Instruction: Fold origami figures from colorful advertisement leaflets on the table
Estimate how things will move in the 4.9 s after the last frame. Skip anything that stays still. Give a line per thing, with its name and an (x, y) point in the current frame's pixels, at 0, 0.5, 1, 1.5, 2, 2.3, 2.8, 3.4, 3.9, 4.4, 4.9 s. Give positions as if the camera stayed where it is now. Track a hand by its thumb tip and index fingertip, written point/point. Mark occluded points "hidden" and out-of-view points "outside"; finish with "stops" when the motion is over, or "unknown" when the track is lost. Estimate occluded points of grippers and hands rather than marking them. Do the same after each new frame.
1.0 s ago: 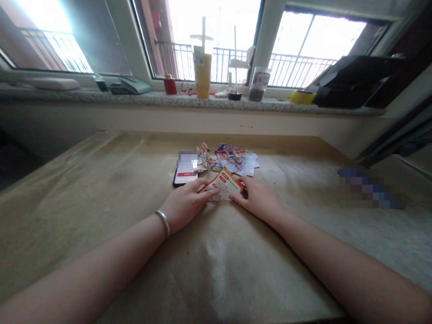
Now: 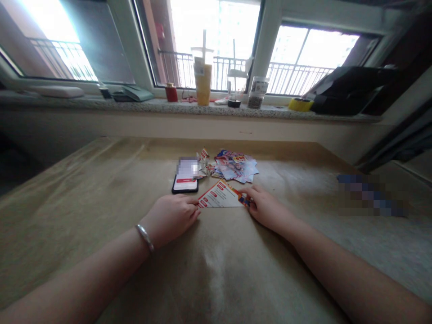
colorful square advertisement leaflet: (221, 196) (223, 194) (221, 200) (219, 208) (219, 207) (219, 205) (220, 198) stops
left hand: (200, 211)/(198, 213) (198, 207)/(204, 191) (199, 205)/(207, 207) (211, 228)/(219, 219) (213, 234)/(216, 229) (206, 229)/(206, 230) (219, 223)/(213, 228) (214, 209)/(211, 214) (210, 213)/(207, 215) (210, 212)/(208, 211) (210, 210)/(207, 211)
right hand: (251, 204)/(237, 193) (247, 202)/(240, 193) (249, 209)/(239, 209) (243, 222)/(234, 218) (241, 222)/(232, 222) (241, 218)/(239, 222) (240, 214)/(238, 218) (239, 214)/(235, 214) (238, 217)/(230, 217) stops

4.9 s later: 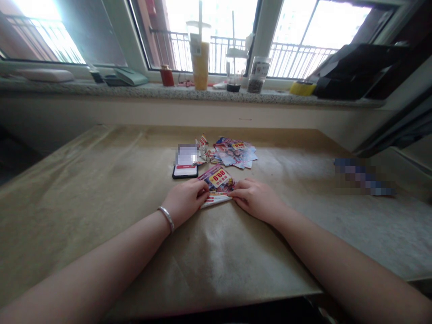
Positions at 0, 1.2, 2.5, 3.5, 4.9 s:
left hand: (209, 193)/(207, 195) (212, 200)/(214, 198) (219, 207)/(222, 201) (218, 212)/(226, 200) (217, 211)/(223, 205)
right hand: (234, 198)/(227, 198) (233, 198)/(228, 198) (233, 199)/(228, 199) (233, 202)/(227, 203) (251, 196)/(245, 200)

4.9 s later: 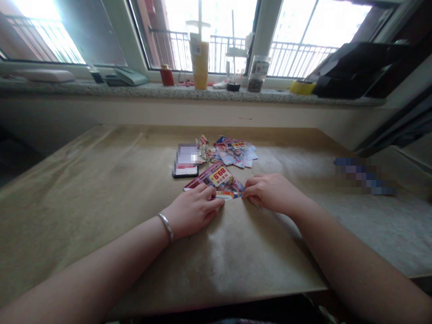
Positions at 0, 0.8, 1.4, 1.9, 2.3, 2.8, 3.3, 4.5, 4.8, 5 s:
left hand: (217, 210)/(224, 204) (219, 212)/(223, 205) (220, 213)/(225, 205) (221, 209)/(225, 206) (217, 206)/(219, 208) (210, 208)/(215, 211) (204, 209)/(209, 214) (191, 206)/(200, 217) (198, 203)/(200, 212) (208, 206)/(217, 201)
right hand: (252, 195)/(245, 199) (261, 191)/(257, 197) (238, 203)/(227, 204) (236, 203)/(228, 205) (236, 203)/(229, 206) (236, 203)/(229, 206) (237, 203)/(228, 206) (241, 202)/(233, 205) (248, 199)/(242, 203) (253, 196)/(248, 199)

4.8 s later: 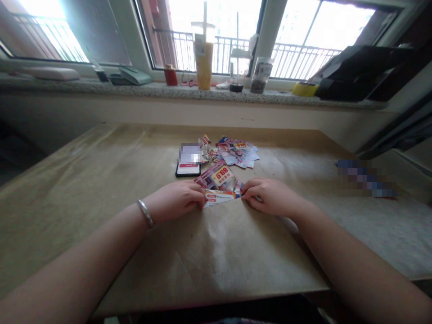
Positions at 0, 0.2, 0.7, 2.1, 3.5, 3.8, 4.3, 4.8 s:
colorful square advertisement leaflet: (219, 184) (220, 185) (219, 183) (235, 188) (227, 192) (225, 194) (228, 187) (230, 186)
left hand: (200, 201)/(202, 211) (210, 205)/(218, 200) (217, 220)/(227, 203) (216, 218)/(228, 205) (210, 197)/(214, 186) (211, 198)/(216, 181) (212, 208)/(221, 198) (213, 207)/(219, 194)
right hand: (250, 199)/(243, 203) (254, 196)/(249, 199) (251, 185)/(249, 185) (250, 183)/(260, 193) (245, 187)/(244, 187) (243, 195)/(236, 193) (244, 195)/(238, 186) (243, 204)/(236, 190)

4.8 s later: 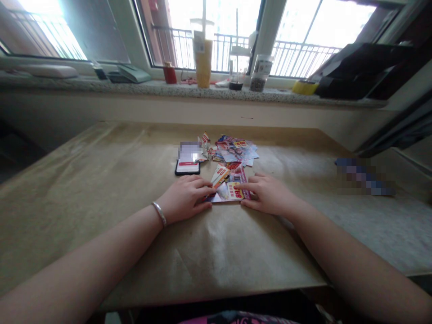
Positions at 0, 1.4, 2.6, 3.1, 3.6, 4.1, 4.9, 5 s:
colorful square advertisement leaflet: (229, 184) (235, 186) (237, 187) (238, 187) stops
left hand: (212, 205)/(218, 192) (212, 199)/(218, 199) (212, 201)/(221, 196) (213, 204)/(226, 199) (214, 204)/(227, 199) (215, 206)/(222, 202) stops
right hand: (242, 202)/(235, 188) (243, 193)/(240, 195) (243, 188)/(243, 190) (244, 184)/(244, 186) (227, 194)/(232, 194) stops

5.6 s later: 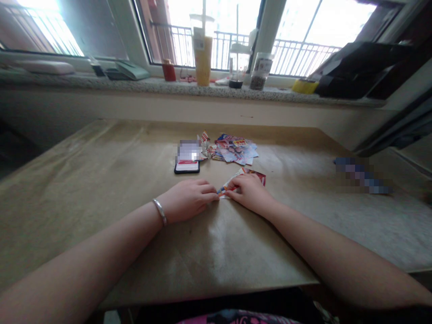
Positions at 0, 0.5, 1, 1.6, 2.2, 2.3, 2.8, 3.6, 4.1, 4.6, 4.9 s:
left hand: (208, 201)/(219, 200) (205, 199)/(216, 201) (202, 200)/(215, 204) (201, 194)/(216, 194) (207, 199)/(218, 198) stops
right hand: (225, 193)/(228, 192) (226, 193)/(229, 193) (225, 193)/(229, 193) (223, 190)/(226, 192) (224, 194)/(219, 197) (224, 195)/(218, 197) (232, 197)/(227, 200) (227, 196)/(221, 196) (231, 196)/(226, 198) (236, 195)/(233, 198) (240, 195)/(239, 199)

